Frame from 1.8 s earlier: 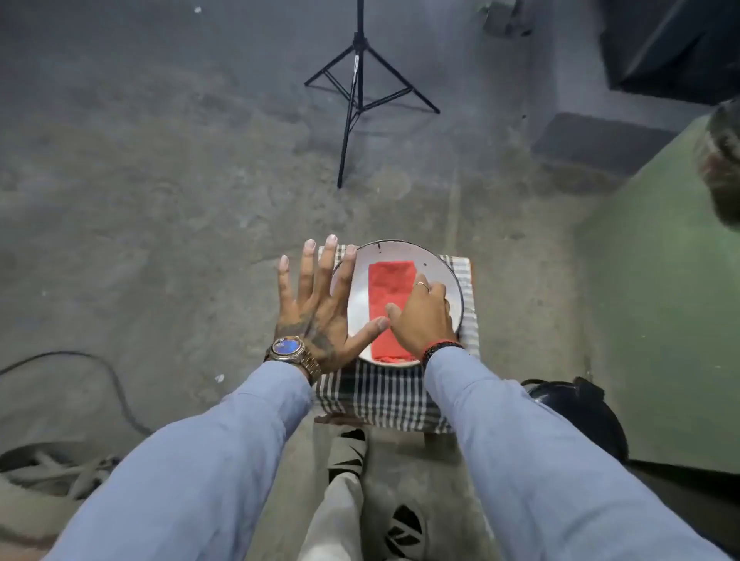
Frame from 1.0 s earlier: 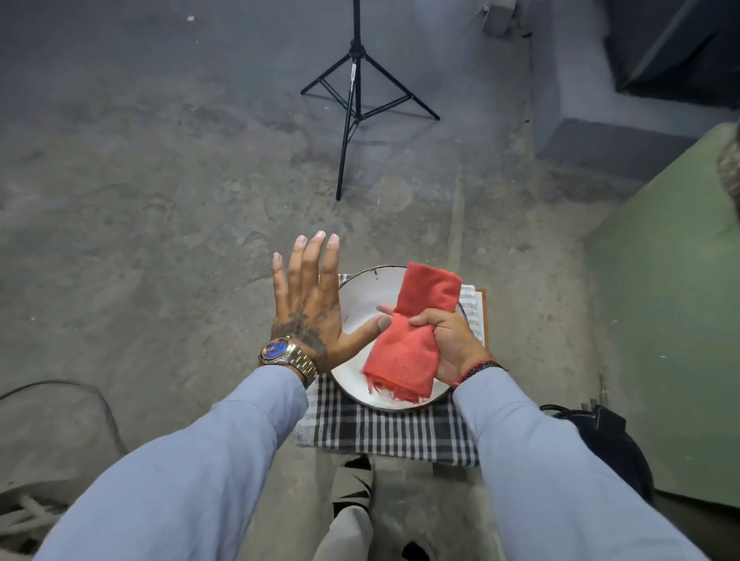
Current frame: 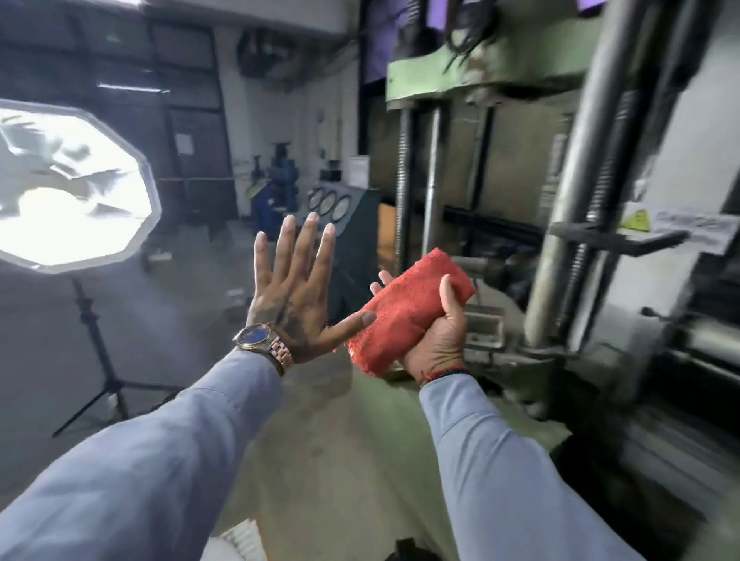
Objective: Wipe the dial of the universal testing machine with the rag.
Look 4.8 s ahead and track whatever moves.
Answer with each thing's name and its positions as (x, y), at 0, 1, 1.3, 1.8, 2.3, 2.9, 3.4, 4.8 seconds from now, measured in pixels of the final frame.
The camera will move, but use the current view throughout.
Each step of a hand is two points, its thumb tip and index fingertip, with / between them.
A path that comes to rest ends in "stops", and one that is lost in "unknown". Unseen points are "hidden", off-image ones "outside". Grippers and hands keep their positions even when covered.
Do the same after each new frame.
red rag: (410, 311) hidden hidden outside outside outside hidden hidden

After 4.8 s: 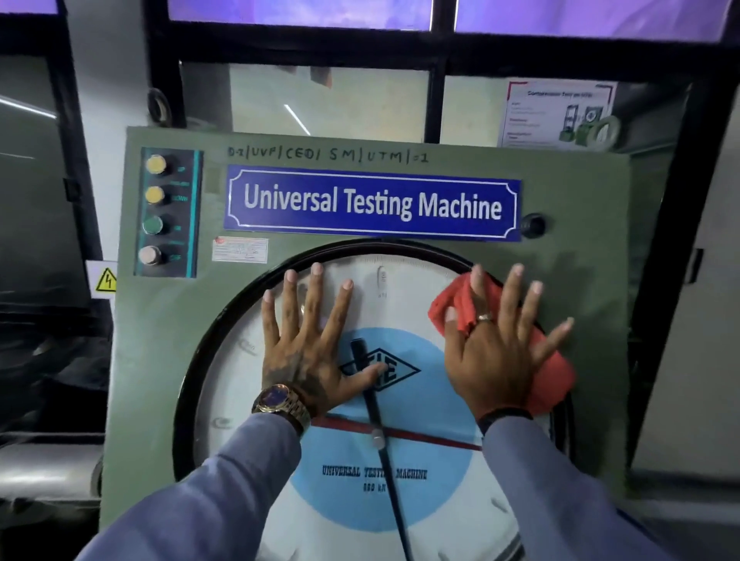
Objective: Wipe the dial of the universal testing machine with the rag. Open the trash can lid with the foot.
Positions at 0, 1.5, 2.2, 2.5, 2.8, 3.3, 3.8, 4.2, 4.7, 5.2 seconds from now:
red rag: (502, 340) (385, 265) (433, 268) (490, 299) (397, 268) (373, 270) (391, 351) (268, 431) (34, 474) hidden
left hand: (377, 360)/(341, 281) (315, 402)/(271, 322) (343, 387)/(303, 308) (342, 388)/(302, 310) (316, 400)/(274, 320) (312, 400)/(265, 323) (299, 423)/(257, 350) (164, 496)/(107, 412) outside unknown
right hand: (458, 312)/(484, 270) (312, 248)/(330, 227) (388, 253)/(410, 234) (449, 266)/(474, 247) (337, 253)/(350, 208) (323, 266)/(345, 206) (324, 364)/(369, 292) (224, 447)/(200, 396) (124, 386)/(35, 396) unknown

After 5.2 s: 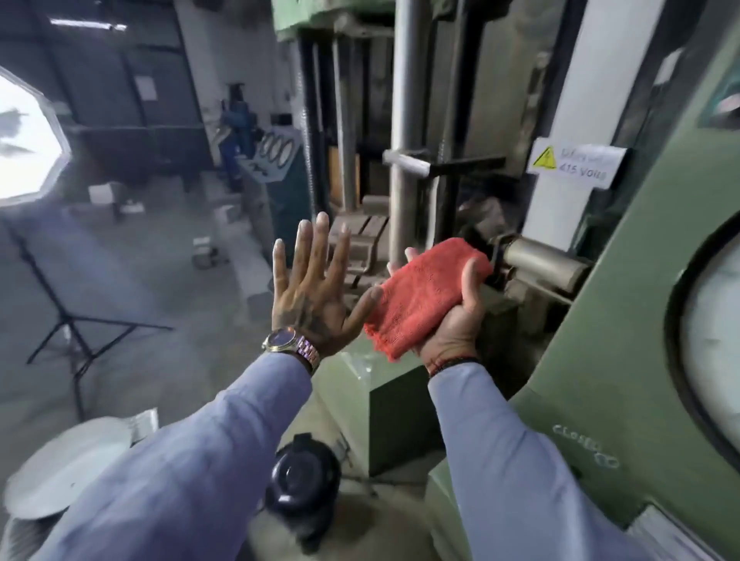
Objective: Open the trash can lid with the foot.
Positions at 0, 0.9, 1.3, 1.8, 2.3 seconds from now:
red rag: (425, 296) (307, 443) (301, 428) (300, 455) (296, 495)
left hand: (375, 289)/(342, 227) (211, 439)/(206, 395) (228, 421)/(222, 384) (235, 430)/(231, 397) (247, 452)/(244, 420)
right hand: (468, 259)/(423, 258) (325, 416)/(313, 411) (318, 401)/(305, 401) (319, 426)/(303, 429) (321, 462)/(299, 476)

